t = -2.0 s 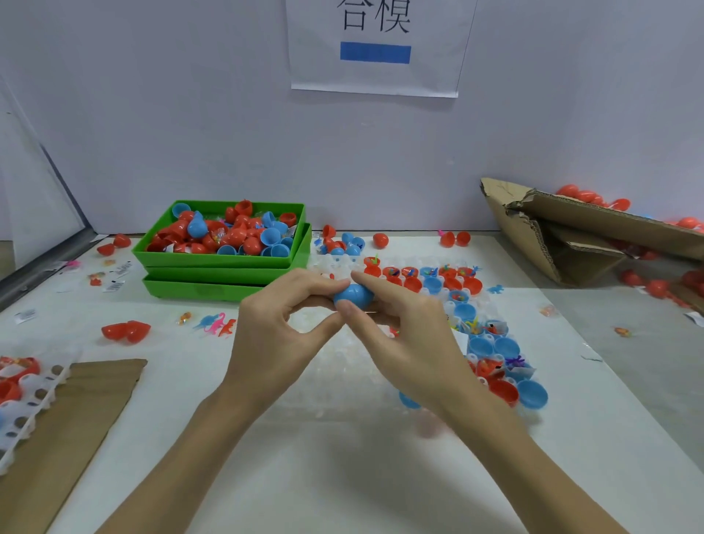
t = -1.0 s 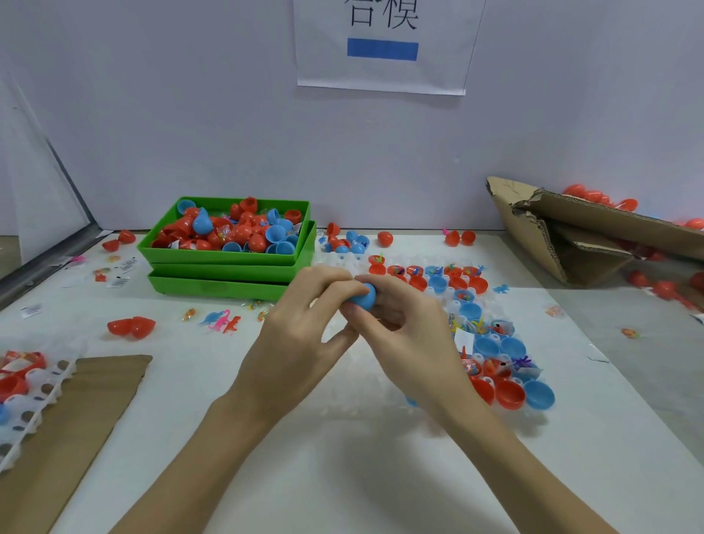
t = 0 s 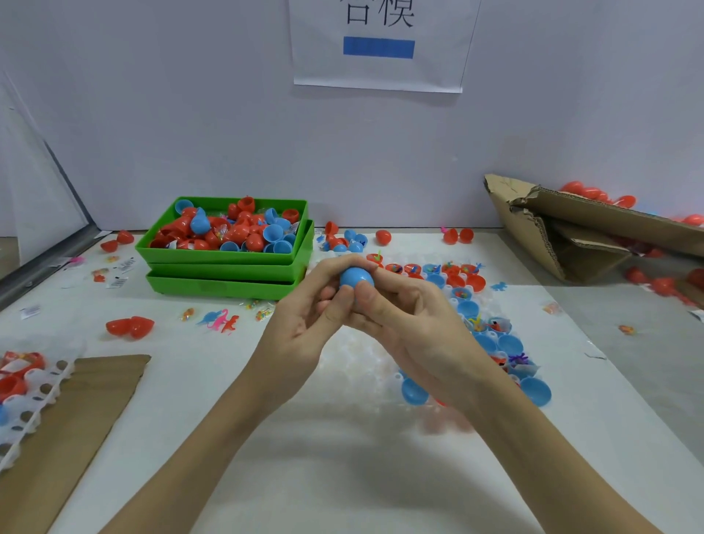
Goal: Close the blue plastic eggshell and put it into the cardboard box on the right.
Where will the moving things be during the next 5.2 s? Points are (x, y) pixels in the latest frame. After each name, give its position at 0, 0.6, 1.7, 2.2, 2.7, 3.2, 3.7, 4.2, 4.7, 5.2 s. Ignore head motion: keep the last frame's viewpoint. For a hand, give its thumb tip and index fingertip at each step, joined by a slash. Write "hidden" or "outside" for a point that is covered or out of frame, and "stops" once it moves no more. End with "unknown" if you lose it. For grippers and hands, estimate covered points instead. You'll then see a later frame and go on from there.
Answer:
blue plastic eggshell: (355, 282) (361, 292) (508, 163) (570, 177) hidden hidden hidden hidden hidden hidden
blue plastic eggshell: (414, 389) (414, 389) (414, 389) (414, 389) (414, 389) (414, 389) (410, 377) (372, 318) (360, 329) (357, 328)
left hand: (350, 288)/(370, 267) (346, 280)/(375, 290) (309, 266)/(343, 299) (385, 339)/(386, 339) (358, 310)/(362, 309) (384, 339)/(366, 334) (364, 329)/(367, 326) (337, 293)/(339, 287) (342, 307)/(348, 299) (355, 305)/(352, 297)
right hand: (357, 285)/(333, 269) (346, 303)/(362, 256) (505, 163)/(485, 169) (473, 244)/(451, 238) (440, 264)/(421, 262) (406, 308)/(404, 309) (414, 386)/(411, 378) (390, 335)/(387, 330) (372, 354)/(365, 348) (367, 355)/(360, 349)

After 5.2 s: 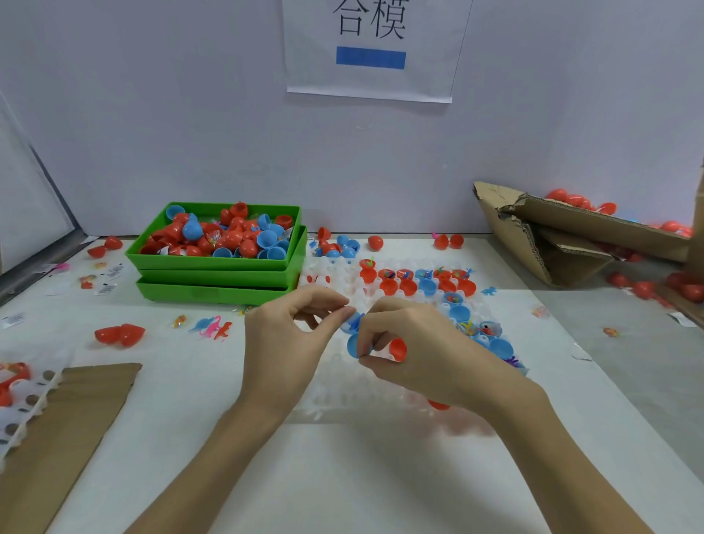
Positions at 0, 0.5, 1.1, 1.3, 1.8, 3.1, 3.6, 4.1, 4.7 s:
blue plastic eggshell: (355, 335) (353, 330) (351, 302) (350, 297) (349, 305) (342, 302) (348, 298) (346, 294) (349, 290)
left hand: (350, 311)/(348, 304) (348, 305)/(345, 288) (346, 302)/(353, 280) (348, 303)/(355, 277) (344, 304)/(342, 259) (343, 299)/(339, 285) (352, 313)/(354, 280) (347, 310)/(342, 274) (359, 309)/(348, 259)
right hand: (362, 360)/(355, 355) (362, 353)/(354, 345) (364, 306)/(357, 294) (366, 288)/(356, 285) (361, 297)/(351, 290) (355, 296)/(352, 288) (364, 293)/(358, 283) (361, 293)/(352, 278) (365, 291)/(358, 276)

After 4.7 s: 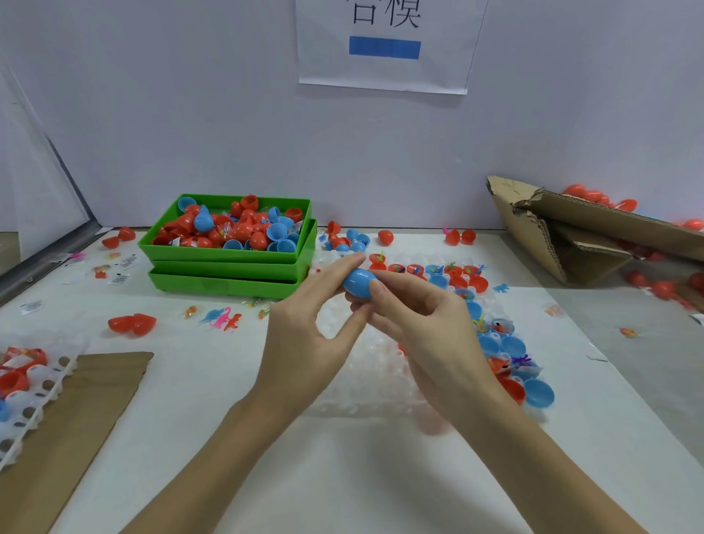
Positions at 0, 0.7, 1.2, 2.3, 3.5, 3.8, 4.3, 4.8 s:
blue plastic eggshell: (360, 284) (355, 283) (348, 275) (360, 271) (365, 276) (383, 288) (379, 286) (371, 286)
left hand: (369, 303)/(358, 252) (366, 297)/(361, 263) (344, 274)/(368, 257) (351, 279)/(342, 256) (352, 284)/(352, 252) (374, 301)/(370, 275) (375, 293)/(367, 277) (370, 298)/(374, 259)
right hand: (375, 284)/(369, 270) (372, 279)/(340, 273) (380, 268)/(361, 267) (370, 280)/(363, 252) (371, 291)/(363, 247) (365, 300)/(374, 269) (367, 296)/(371, 275) (362, 303)/(369, 245)

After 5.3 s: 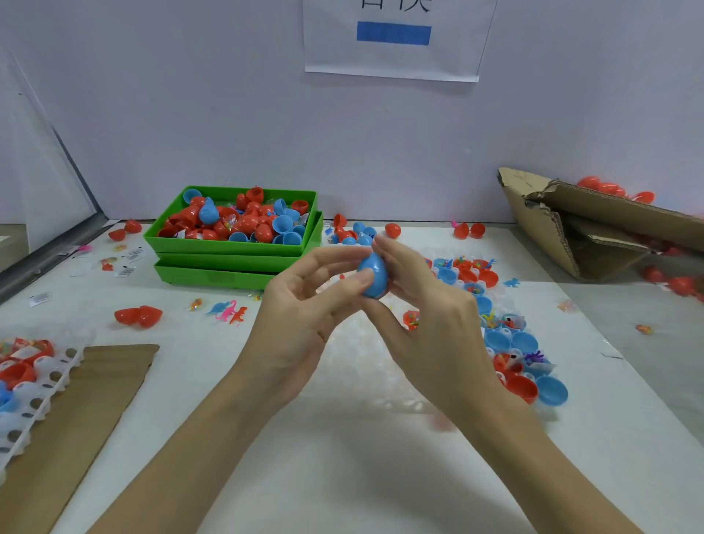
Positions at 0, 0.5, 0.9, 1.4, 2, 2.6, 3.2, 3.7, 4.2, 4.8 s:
blue plastic eggshell: (373, 275) (365, 264) (365, 267) (366, 267) (352, 275) (360, 273) (363, 277) (357, 271) (362, 270) (375, 272)
left hand: (368, 274)/(367, 253) (353, 265)/(351, 246) (353, 269)/(352, 243) (351, 265)/(355, 241) (362, 284)/(348, 239) (372, 283)/(374, 254) (377, 284)/(371, 254) (367, 278)/(369, 252) (367, 279)/(375, 248) (343, 259)/(370, 252)
right hand: (358, 295)/(378, 238) (379, 279)/(371, 243) (375, 283)/(371, 241) (381, 275)/(372, 247) (366, 284)/(354, 264) (380, 262)/(339, 263) (375, 275)/(349, 264) (371, 272)/(338, 265) (377, 271)/(354, 259) (359, 287)/(379, 248)

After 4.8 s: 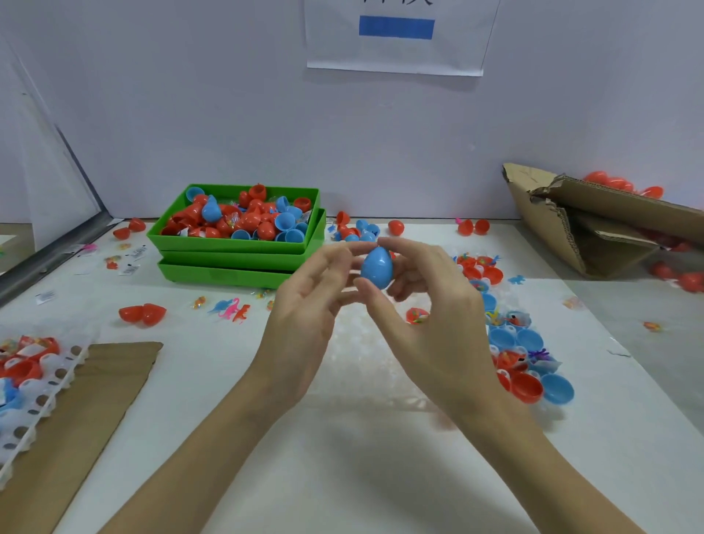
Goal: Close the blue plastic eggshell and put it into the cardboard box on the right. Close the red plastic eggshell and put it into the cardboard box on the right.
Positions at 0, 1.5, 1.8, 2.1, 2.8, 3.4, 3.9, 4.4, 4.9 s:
blue plastic eggshell: (377, 269) (506, 166) (567, 170) (644, 176) hidden hidden hidden hidden hidden
red plastic eggshell: hidden (460, 374) (460, 374) (460, 374) (460, 374) (460, 374) (462, 373) (444, 365) (444, 359)
left hand: (345, 256)/(373, 248) (320, 252)/(361, 295) (317, 251)/(355, 294) (385, 307)/(384, 319) (458, 380)/(450, 339) (471, 389)/(454, 343) (480, 393)/(470, 353) (451, 373)/(460, 353) (449, 358)/(453, 353)
right hand: (361, 284)/(381, 245) (505, 164)/(485, 166) (517, 166)/(512, 171) (500, 229)/(477, 220) (480, 262)/(455, 261) (459, 296)/(451, 299) (457, 329)/(449, 335) (463, 298)/(450, 304) (461, 360)/(452, 351)

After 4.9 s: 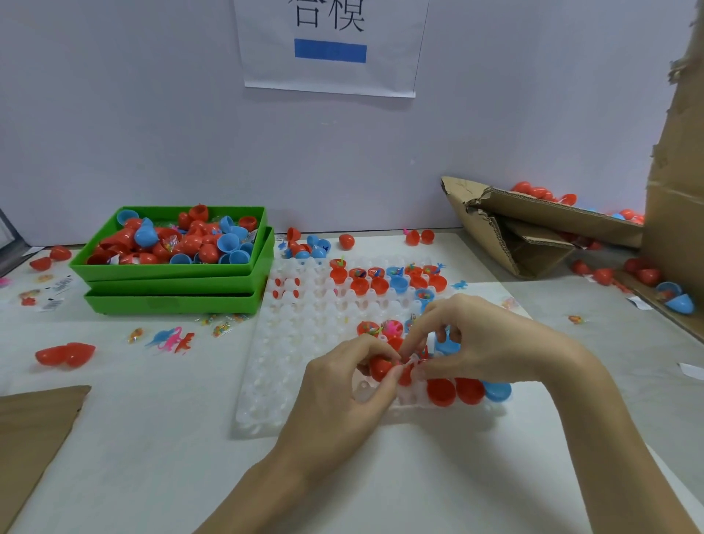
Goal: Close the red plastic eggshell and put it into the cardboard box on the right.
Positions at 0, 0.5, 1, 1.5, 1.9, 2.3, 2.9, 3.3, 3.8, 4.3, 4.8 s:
red plastic eggshell: (392, 371) (363, 352) (362, 366) (350, 328) (333, 335) (324, 333) (321, 325) (331, 324) (331, 314) (333, 308) (326, 309)
left hand: (397, 369)/(399, 365) (361, 351)/(370, 344) (360, 369)/(368, 361) (343, 334)/(348, 323) (347, 328)/(348, 316) (330, 325)/(330, 305) (331, 319)/(328, 305) (326, 304)/(334, 301) (331, 317)/(330, 290) (337, 316)/(331, 286) (323, 312)/(326, 291)
right hand: (408, 370)/(398, 363) (391, 320)/(378, 322) (367, 355)/(369, 351) (367, 334)/(377, 331) (351, 333)/(357, 326) (354, 325)/(338, 318) (350, 313)/(346, 311) (350, 300)/(341, 300) (342, 300)/(350, 304) (347, 295)/(335, 292) (339, 309)/(329, 293)

